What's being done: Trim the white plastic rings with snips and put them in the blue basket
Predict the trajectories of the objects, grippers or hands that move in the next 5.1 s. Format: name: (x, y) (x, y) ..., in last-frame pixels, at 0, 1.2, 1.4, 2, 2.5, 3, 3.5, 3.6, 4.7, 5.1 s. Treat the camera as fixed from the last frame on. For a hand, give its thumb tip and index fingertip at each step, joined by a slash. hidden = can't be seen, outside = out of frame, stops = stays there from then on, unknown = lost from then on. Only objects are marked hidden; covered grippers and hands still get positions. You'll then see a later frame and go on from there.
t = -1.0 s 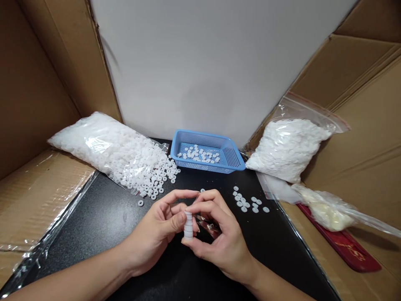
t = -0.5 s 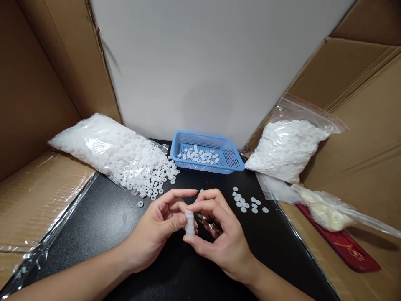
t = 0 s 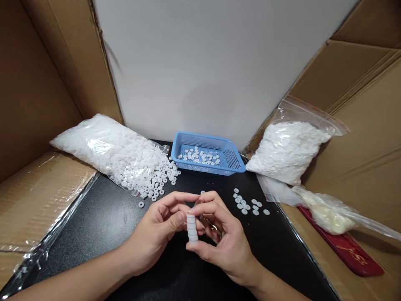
small metal snips: (212, 227) (209, 227) (208, 233) (231, 174) (219, 156) (208, 203) (199, 208) (199, 208) (201, 213) (201, 213)
stack of white plastic rings: (192, 228) (187, 213) (185, 214) (216, 174) (212, 158) hidden hidden hidden hidden hidden
pair of white plastic rings: hidden hidden hidden (179, 201) (188, 209) (186, 205) (188, 204) (188, 205) (190, 208) (190, 210)
left hand: (192, 212)/(199, 199) (187, 205)/(186, 214) (187, 206)/(185, 212) (188, 200)/(182, 204) (192, 209)/(187, 211) (191, 204)/(192, 200) (193, 205)/(194, 203) (193, 206)/(195, 204) (197, 210)/(198, 207) (198, 212)/(199, 210)
right hand: (183, 247)/(188, 217) (188, 225)/(185, 204) (186, 224)/(183, 207) (210, 177)/(219, 172) (211, 157)/(215, 153) (213, 208)/(208, 182) (203, 213)/(194, 193) (203, 213)/(194, 194) (206, 215)/(194, 197) (208, 217)/(195, 198)

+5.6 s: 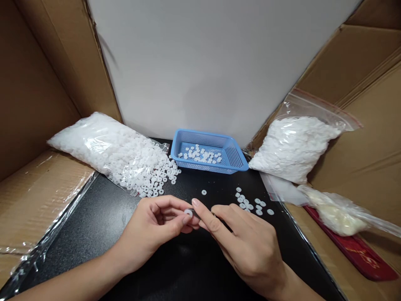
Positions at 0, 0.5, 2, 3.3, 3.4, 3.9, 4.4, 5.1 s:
small metal snips: (201, 217) (206, 210) (202, 219) (231, 213) (232, 218) (201, 217) (202, 219) (204, 216)
right hand: (208, 220)/(193, 201) (212, 208)/(197, 192) (203, 219)/(194, 202) (210, 202)/(208, 204) (210, 206)/(210, 214) (207, 219)/(195, 195) (205, 218)/(193, 201) (211, 214)/(197, 199)

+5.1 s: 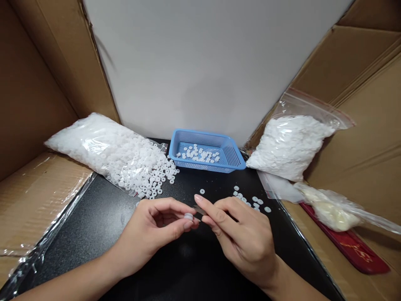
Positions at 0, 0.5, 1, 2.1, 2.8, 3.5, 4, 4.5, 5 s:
small metal snips: (202, 214) (200, 219) (202, 222) (213, 231) (233, 222) (219, 224) (207, 183) (201, 163) (168, 193)
left hand: (195, 222)/(198, 217) (195, 222)/(199, 216) (197, 224)/(201, 218) (187, 221)/(196, 221) (193, 217)/(194, 212) (188, 220)/(191, 226) (139, 207)/(142, 206) (141, 204)/(150, 203) (140, 200)/(147, 201)
right hand: (208, 213)/(195, 198) (205, 217)/(192, 203) (206, 218)/(192, 204) (201, 219)/(191, 225) (209, 208)/(204, 215) (189, 221)/(190, 221) (213, 283)/(203, 279) (186, 164)/(187, 165) (161, 195)/(159, 196)

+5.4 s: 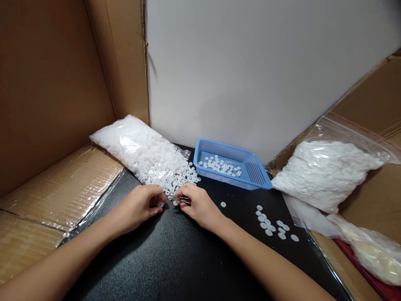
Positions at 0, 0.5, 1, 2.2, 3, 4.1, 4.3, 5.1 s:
small metal snips: (184, 200) (188, 200) (182, 210) (248, 233) (256, 244) (262, 245) (261, 246) (257, 245)
stack of white plastic rings: hidden hidden hidden (231, 219) (235, 235) (241, 237) (241, 240) (242, 246)
left hand: (159, 207)/(163, 208) (155, 214)/(158, 213) (158, 219)/(159, 214) (240, 218)/(220, 218) (240, 221)/(225, 222) (254, 248)/(234, 224) (247, 227)/(237, 223) (249, 229)/(233, 225)
right hand: (182, 203)/(176, 203) (182, 204)/(178, 203) (176, 211)/(172, 210) (220, 232)/(224, 210) (226, 252)/(233, 223) (231, 253)/(237, 226) (229, 256)/(234, 229) (230, 261)/(235, 233)

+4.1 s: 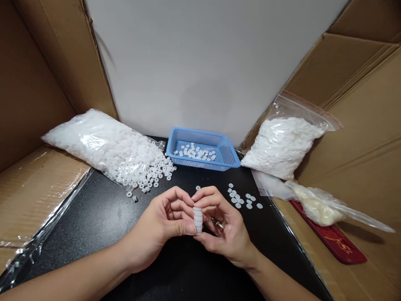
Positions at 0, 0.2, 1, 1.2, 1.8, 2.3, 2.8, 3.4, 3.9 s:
small metal snips: (216, 223) (217, 224) (213, 224) (212, 224) (214, 216) (214, 215) (202, 205) (200, 208) (202, 211)
stack of white plastic rings: (198, 220) (198, 223) (198, 228) (198, 223) (198, 212) (194, 209) (188, 198) (189, 202) (190, 207)
left hand: (205, 228)/(193, 209) (199, 210)/(194, 208) (201, 212)/(191, 211) (200, 211)/(191, 207) (206, 233)/(201, 198) (203, 224)/(200, 195) (193, 200)/(191, 189) (196, 203)/(191, 193) (199, 208)/(192, 196)
right hand: (192, 236)/(195, 211) (190, 239)/(193, 213) (191, 244)/(194, 217) (191, 238)/(193, 214) (189, 230)/(197, 207) (193, 225)/(197, 199) (211, 210)/(201, 186) (207, 214)/(195, 196) (208, 215)/(196, 191)

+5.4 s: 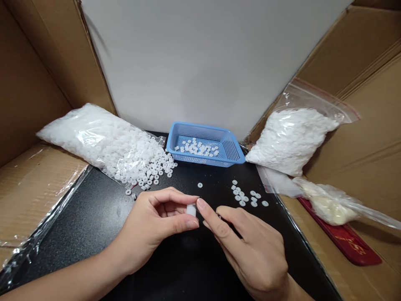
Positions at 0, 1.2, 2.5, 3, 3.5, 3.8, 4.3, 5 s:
small metal snips: (208, 217) (207, 222) (200, 233) (220, 198) (242, 211) (231, 218) (238, 223) (224, 215)
stack of white plastic rings: (191, 212) (187, 222) (181, 234) (187, 221) (193, 217) (193, 217) (202, 221) (197, 207)
left hand: (204, 222)/(199, 204) (201, 245)/(202, 191) (196, 258)/(201, 204) (197, 244)/(205, 193) (200, 245)/(202, 204) (202, 248)/(200, 207) (210, 242)/(202, 212) (193, 213)/(202, 200)
right hand: (215, 220)/(197, 196) (213, 229)/(192, 214) (209, 242)/(186, 226) (222, 204)/(209, 187) (226, 202)/(225, 223) (208, 217)/(209, 209) (206, 228)/(204, 216) (199, 212)/(197, 204)

